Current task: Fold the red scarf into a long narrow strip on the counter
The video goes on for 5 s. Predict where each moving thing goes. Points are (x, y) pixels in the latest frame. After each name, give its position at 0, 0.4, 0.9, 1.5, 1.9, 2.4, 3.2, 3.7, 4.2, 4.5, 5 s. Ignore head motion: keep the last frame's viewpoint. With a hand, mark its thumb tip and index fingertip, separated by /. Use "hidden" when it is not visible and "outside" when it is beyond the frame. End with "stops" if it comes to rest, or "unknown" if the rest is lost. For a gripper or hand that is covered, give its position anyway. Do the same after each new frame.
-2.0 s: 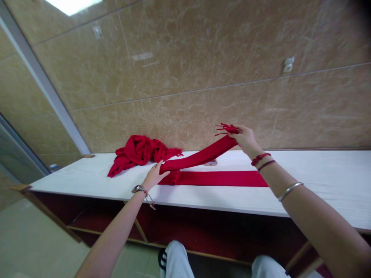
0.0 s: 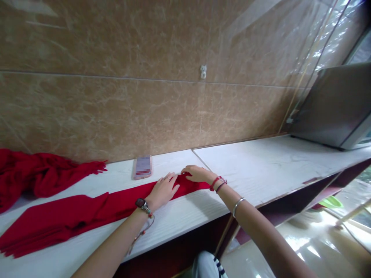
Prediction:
red fringed scarf: (118, 205) (124, 204) (125, 203) (125, 203) (125, 204) (121, 204) (120, 204) (121, 203) (117, 205) (124, 205) (129, 202)
right hand: (188, 176)/(181, 174) (202, 167)/(196, 166) (193, 177)/(187, 173) (195, 173)/(187, 168) (195, 170)/(190, 169) (201, 179)/(192, 176) (219, 176)/(211, 178) (201, 182)/(196, 184) (209, 177)/(202, 176) (199, 181)/(191, 182) (202, 173)/(196, 173)

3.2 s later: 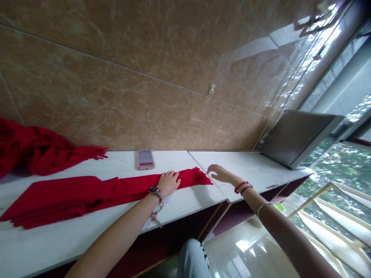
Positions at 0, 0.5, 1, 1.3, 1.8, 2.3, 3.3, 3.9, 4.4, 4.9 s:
red fringed scarf: (123, 190) (122, 189) (122, 190) (131, 189) (139, 186) (133, 187) (127, 190) (128, 190) (130, 188) (131, 188)
right hand: (213, 175)/(207, 175) (199, 178)/(194, 179) (206, 174)/(199, 173) (196, 177)/(189, 177) (201, 170)/(195, 169) (194, 174)/(188, 168) (193, 172)/(187, 168) (198, 170)/(192, 170) (198, 174)/(193, 176) (201, 173)/(193, 176)

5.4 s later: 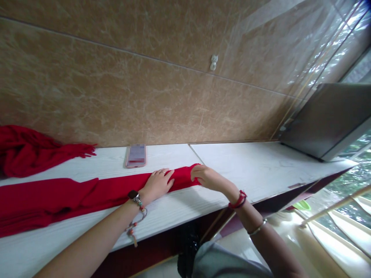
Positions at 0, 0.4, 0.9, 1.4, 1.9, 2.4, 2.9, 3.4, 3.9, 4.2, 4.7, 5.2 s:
red fringed scarf: (113, 192) (114, 192) (113, 192) (111, 193) (111, 192) (110, 192) (110, 193) (110, 193) (109, 193) (104, 193) stops
right hand: (201, 175)/(194, 182) (214, 174)/(209, 180) (206, 176)/(203, 180) (193, 168)/(188, 170) (196, 163)/(189, 163) (204, 163)/(200, 160) (200, 176)/(195, 172) (195, 179)/(190, 169) (201, 180)/(193, 178) (201, 182)/(197, 184) (212, 177)/(207, 179) (216, 179)/(213, 182)

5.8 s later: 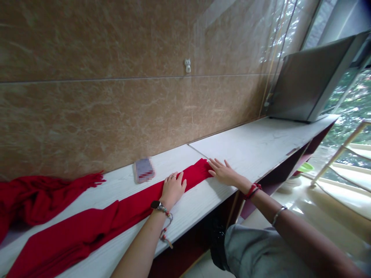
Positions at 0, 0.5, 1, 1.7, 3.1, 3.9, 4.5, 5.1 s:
left hand: (184, 180)/(182, 172) (185, 181)/(183, 173) (185, 180)/(182, 173) (184, 181)/(182, 174) (182, 188)/(185, 186) (181, 184)/(185, 183) (182, 188)/(187, 188) (184, 190)/(189, 189)
right hand: (208, 172)/(204, 163) (204, 167)/(200, 163) (193, 175)/(188, 169) (190, 187)/(184, 176) (200, 179)/(194, 180) (198, 176)/(196, 180) (202, 178)/(199, 181) (204, 177)/(204, 182)

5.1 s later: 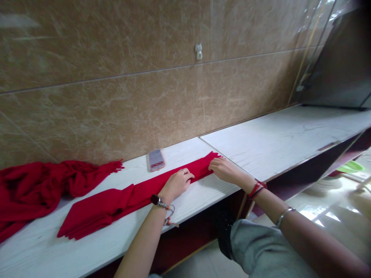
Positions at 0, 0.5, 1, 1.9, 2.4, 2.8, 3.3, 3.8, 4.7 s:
left hand: (190, 180)/(196, 179) (185, 179)/(193, 176) (188, 184)/(195, 182) (188, 183)/(192, 183) (193, 186)/(196, 182) (196, 187)/(200, 174) (193, 181)/(194, 172) stops
right hand: (211, 169)/(211, 173) (206, 172)/(204, 174) (209, 175)/(206, 178) (209, 173)/(210, 177) (208, 176)/(203, 176) (210, 183)/(207, 170) (202, 170)/(197, 162) (221, 161)/(218, 152) (207, 163)/(202, 153)

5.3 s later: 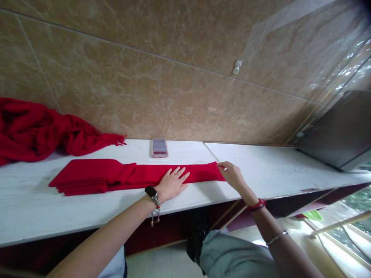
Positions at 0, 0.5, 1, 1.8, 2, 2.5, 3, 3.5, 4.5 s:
red fringed scarf: (145, 175) (144, 174) (143, 175) (147, 175) (149, 176) (153, 177) (158, 176) (159, 176) (153, 177)
left hand: (188, 185)/(189, 175) (186, 185)/(189, 174) (187, 185)/(189, 173) (161, 189)/(164, 174) (157, 186)/(161, 176) (128, 180)/(137, 172) (97, 168)/(92, 158) (78, 187)/(75, 153) (4, 182)/outside
right hand: (220, 168)/(214, 167) (229, 174)/(224, 174) (223, 175)/(218, 175) (188, 181)/(185, 169) (177, 184)/(171, 177) (182, 182)/(173, 179) (161, 185)/(155, 181) (167, 184)/(155, 180) (168, 183)/(158, 181)

